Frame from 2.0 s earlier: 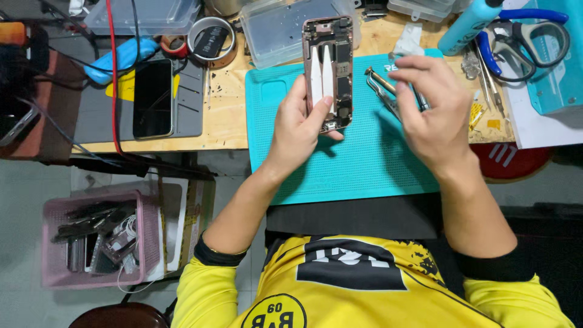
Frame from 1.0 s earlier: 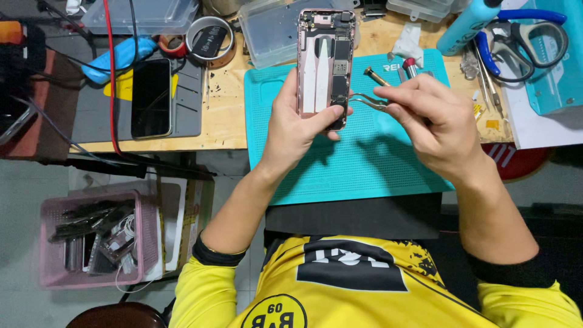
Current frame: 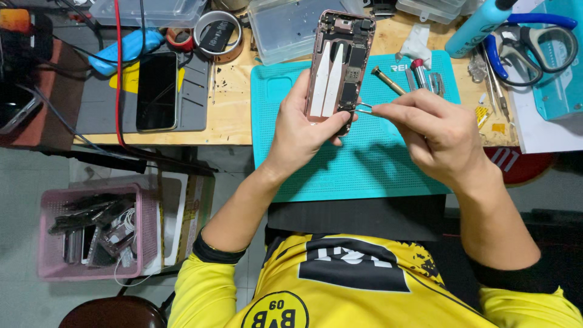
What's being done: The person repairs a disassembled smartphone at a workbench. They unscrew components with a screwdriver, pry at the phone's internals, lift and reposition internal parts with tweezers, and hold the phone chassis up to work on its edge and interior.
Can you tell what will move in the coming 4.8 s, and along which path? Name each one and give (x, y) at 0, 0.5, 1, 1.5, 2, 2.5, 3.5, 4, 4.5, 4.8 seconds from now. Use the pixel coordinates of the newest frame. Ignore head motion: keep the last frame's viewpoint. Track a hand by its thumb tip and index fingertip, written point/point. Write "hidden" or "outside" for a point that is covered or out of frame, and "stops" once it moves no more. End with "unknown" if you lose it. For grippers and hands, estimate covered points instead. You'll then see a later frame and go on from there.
opened rose-gold phone chassis: (339, 73) (346, 78) (346, 83) (342, 82) (339, 73) (339, 74) (330, 90) stops
curved metal tweezers: (388, 113) (391, 115) (391, 116) (387, 116) (386, 96) (402, 94) (395, 117) (397, 111) (392, 117) (394, 107)
left hand: (348, 112)/(339, 71) (350, 120)/(345, 79) (351, 126)/(347, 81) (344, 121)/(342, 77) (349, 114)/(339, 79) (351, 119)/(342, 76) (349, 123)/(348, 119) (341, 123)/(353, 112) (349, 121)/(350, 112) (336, 102)/(351, 99)
right hand: (401, 119)/(380, 109) (401, 113)/(384, 107) (399, 114)/(382, 111) (398, 112)/(383, 109) (360, 108)/(364, 100) (377, 110)/(374, 107) (365, 128)/(366, 122) (369, 124)/(367, 120) (364, 127)/(364, 125) (368, 122)/(368, 122)

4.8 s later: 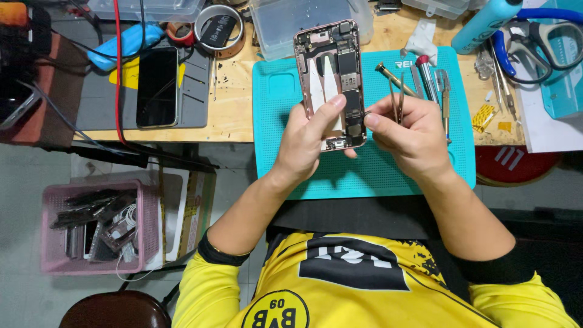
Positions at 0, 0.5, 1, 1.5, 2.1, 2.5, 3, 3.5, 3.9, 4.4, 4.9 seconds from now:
opened rose-gold phone chassis: (332, 87) (330, 86) (334, 90) (335, 91) (334, 91) (331, 101) (316, 97) stops
curved metal tweezers: (398, 105) (403, 87) (420, 80) (431, 78) (434, 83) (423, 87) (395, 103) (376, 105) (370, 104) (367, 101) (365, 102)
left hand: (339, 99)/(355, 96) (336, 101)/(353, 96) (333, 99)/(346, 101) (329, 100)/(341, 93) (327, 101)/(339, 93) (339, 112)/(339, 71) (332, 104)/(316, 58) (339, 108)/(320, 63) (339, 107)/(320, 64) stops
right hand: (371, 120)/(371, 119) (387, 96)/(380, 108) (400, 91)/(398, 101) (415, 87)/(397, 97) (411, 95)/(400, 98) (398, 96)/(391, 98) (388, 105)/(389, 80) (375, 108)/(375, 91) (373, 108)/(372, 89) (370, 108)/(370, 89) (368, 107)/(367, 87)

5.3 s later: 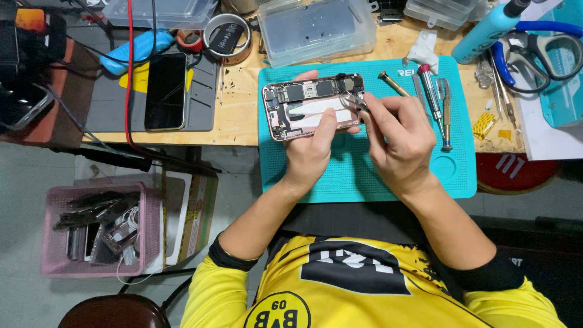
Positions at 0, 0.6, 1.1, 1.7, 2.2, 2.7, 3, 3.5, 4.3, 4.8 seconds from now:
opened rose-gold phone chassis: (314, 107) (306, 99) (307, 101) (308, 102) (308, 99) (316, 92) (323, 92) stops
curved metal tweezers: (363, 109) (355, 109) (356, 109) (355, 107) (358, 104) (369, 98) (373, 100) stops
left hand: (331, 110)/(314, 71) (317, 96)/(324, 94) (319, 98)/(320, 94) (320, 98)/(326, 94) (318, 94)/(328, 91) (329, 84)/(331, 83) (334, 82)/(338, 82) (337, 85)/(340, 82) stops
right hand: (365, 112)/(366, 94) (357, 117)/(356, 99) (359, 114)/(359, 96) (359, 111)/(360, 98) (360, 110)/(359, 97) (369, 105)/(370, 95) (373, 104)/(373, 93) stops

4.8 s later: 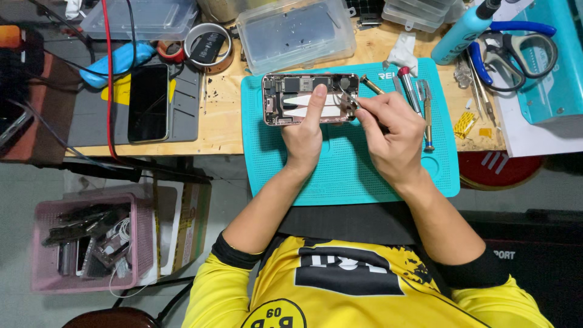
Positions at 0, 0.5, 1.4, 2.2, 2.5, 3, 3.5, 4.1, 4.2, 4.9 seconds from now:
opened rose-gold phone chassis: (311, 99) (311, 100) (303, 100) (302, 101) (305, 105) (296, 96) (303, 95) stops
curved metal tweezers: (356, 106) (355, 107) (366, 110) (360, 107) (353, 108) (385, 92) (384, 89) (375, 108) (373, 108) (374, 122)
left hand: (321, 91)/(323, 90) (321, 92)/(323, 90) (313, 90)/(310, 71) (313, 89)/(309, 70) (317, 92)/(312, 71) (303, 86)/(296, 65) (311, 86)/(307, 66) (311, 90)/(308, 70) (311, 91)/(312, 73) (310, 98)/(329, 98)
right hand: (360, 110)/(359, 98) (358, 111)/(359, 99) (356, 114)/(361, 95) (356, 109)/(356, 95) (352, 111)/(352, 95) (382, 96)/(383, 81) (383, 92)/(385, 85) (370, 112)/(375, 102) (367, 114)/(373, 103) (375, 95)/(379, 90)

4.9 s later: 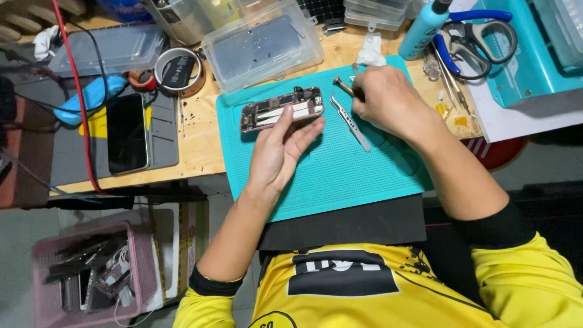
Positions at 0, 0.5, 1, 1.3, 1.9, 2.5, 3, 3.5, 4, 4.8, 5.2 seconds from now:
opened rose-gold phone chassis: (282, 109) (289, 115) (296, 139) stops
gold precision screwdriver: (351, 92) (340, 69) (339, 100) (339, 102) (328, 104) (334, 101) (325, 107) (321, 108) (322, 107) (330, 102) (330, 103)
left hand: (287, 108)/(306, 105) (314, 128)/(297, 88) (326, 157)/(315, 102) (326, 157)/(314, 103) (327, 157)/(314, 106) (327, 141)/(320, 112) (327, 144)/(319, 116) (328, 146)/(319, 108) (329, 144)/(318, 111) (325, 154)/(317, 108) (324, 155)/(317, 107)
right hand: (351, 97)/(355, 91) (336, 79)/(341, 48) (340, 107)/(340, 71) (337, 112)/(336, 77) (325, 114)/(319, 87) (327, 109)/(327, 84) (321, 114)/(315, 87) (321, 115)/(312, 86) (327, 116)/(315, 82) (328, 113)/(321, 76) (329, 114)/(321, 75)

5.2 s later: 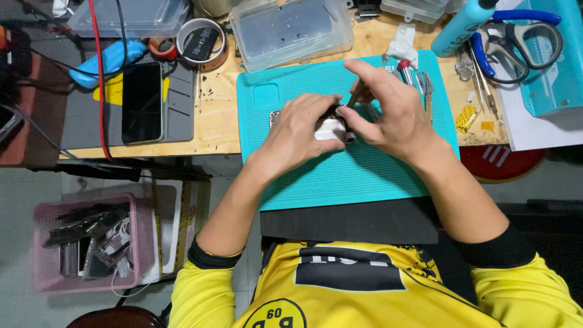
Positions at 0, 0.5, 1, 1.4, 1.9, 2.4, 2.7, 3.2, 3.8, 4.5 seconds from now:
curved metal tweezers: hidden hidden hidden hidden hidden hidden (375, 116) (375, 116) (375, 116) (355, 112)
gold precision screwdriver: (356, 93) (360, 89) (356, 91) (359, 88) (358, 90) (367, 82) (373, 29) (332, 3) (383, 87) (397, 86)
left hand: (339, 147)/(338, 96) (330, 150)/(324, 94) (330, 148)/(326, 93) (331, 150)/(333, 105) (332, 150)/(333, 105) (328, 131)/(321, 92) (306, 113)/(298, 85) (312, 126)/(304, 97) (326, 145)/(320, 102) (335, 138)/(325, 88)
right hand: (350, 105)/(350, 62) (348, 106)/(350, 60) (350, 107)/(349, 63) (350, 108)/(349, 63) (349, 108)/(353, 62) (358, 101)/(368, 42) (358, 42)/(354, 30) outside (383, 91)/(391, 83) (355, 119)/(349, 107)

